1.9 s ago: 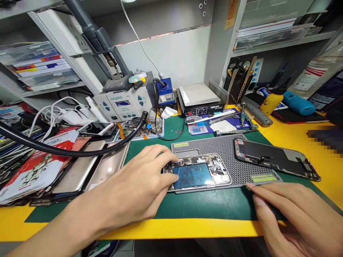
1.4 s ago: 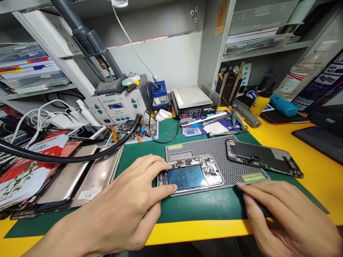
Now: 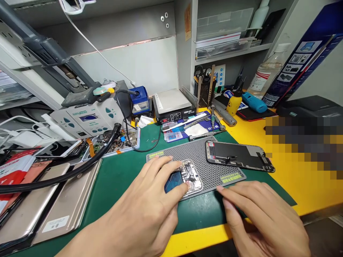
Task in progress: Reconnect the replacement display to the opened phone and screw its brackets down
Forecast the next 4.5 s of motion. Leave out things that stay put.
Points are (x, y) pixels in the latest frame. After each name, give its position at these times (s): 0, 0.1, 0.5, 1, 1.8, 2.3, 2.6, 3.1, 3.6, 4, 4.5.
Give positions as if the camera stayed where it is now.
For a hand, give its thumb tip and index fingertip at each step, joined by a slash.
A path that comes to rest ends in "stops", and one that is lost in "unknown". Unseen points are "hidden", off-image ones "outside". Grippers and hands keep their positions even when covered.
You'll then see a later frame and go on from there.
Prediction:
left hand: (169, 201)/(189, 186) (170, 201)/(190, 186) (170, 203)/(192, 188) (170, 205)/(192, 189) (170, 223)/(196, 194) (166, 223)/(193, 189) (172, 220)/(196, 187) (167, 212)/(187, 179) (169, 207)/(187, 177) (170, 201)/(187, 176) (172, 202)/(187, 177)
right hand: (228, 199)/(218, 193) (228, 199)/(218, 194) (229, 199)/(218, 194) (232, 201)/(222, 196) (234, 201)/(223, 197) stops

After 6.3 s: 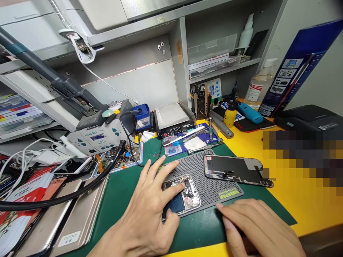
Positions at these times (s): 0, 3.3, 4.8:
opened phone body with blue battery: (173, 197) (167, 227) outside
left hand: (166, 211)/(186, 187) outside/(115, 239) outside/(160, 236)
right hand: (232, 216)/(220, 214) (161, 252)/(166, 209) outside/(151, 238)

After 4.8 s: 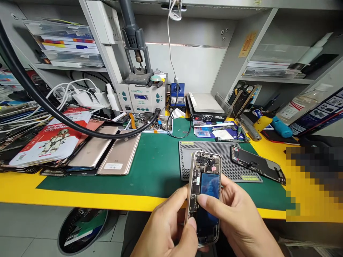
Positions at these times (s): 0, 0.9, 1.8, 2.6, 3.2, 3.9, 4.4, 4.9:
opened phone body with blue battery: (204, 200) (195, 192) (200, 168) stops
black replacement display: (258, 165) (258, 165) (258, 165) (261, 162) (231, 138) (207, 145) (204, 143) (203, 146)
left hand: (199, 214)/(202, 184) (196, 194)/(200, 180) (182, 170)/(194, 143) (182, 173)/(193, 146) (192, 144)/(187, 128) (192, 141)/(190, 145) (190, 144)/(189, 144) (187, 146)/(185, 142)
right hand: (197, 193)/(197, 183) (218, 184)/(204, 180) (281, 183)/(265, 174) (271, 173)/(266, 161) (242, 137)/(240, 142) (213, 143)/(207, 146) (230, 141)/(220, 135) (238, 164)/(227, 159)

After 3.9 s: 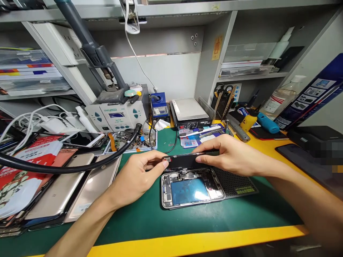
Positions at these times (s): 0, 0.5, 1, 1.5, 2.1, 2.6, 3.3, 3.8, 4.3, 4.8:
right hand: (196, 159)/(192, 162) (213, 154)/(203, 148) (228, 177)/(216, 173) (224, 182)/(206, 173) (224, 181)/(205, 172) (225, 180)/(206, 173) (218, 186)/(205, 174) (218, 188)/(206, 179) (223, 185)/(207, 177) (218, 186)/(204, 179)

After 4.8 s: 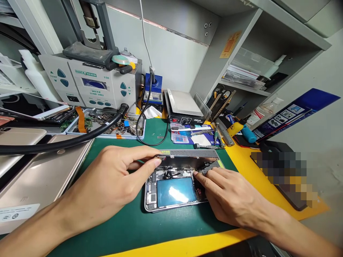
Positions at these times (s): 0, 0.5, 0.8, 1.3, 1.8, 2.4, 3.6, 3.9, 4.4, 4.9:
left hand: (164, 163)/(171, 155) (163, 162)/(169, 159) (162, 163)/(169, 162) (162, 163)/(172, 160) (163, 160)/(170, 159) (148, 172)/(155, 160) (154, 193)/(172, 183) (159, 189)/(173, 181) (157, 186)/(172, 176) (156, 188)/(172, 178)
right hand: (206, 186)/(192, 178) (205, 194)/(191, 188) (192, 193)/(176, 183) (189, 191)/(172, 179) (203, 166)/(195, 157) (201, 160)/(194, 159) (199, 160)/(192, 158) stops

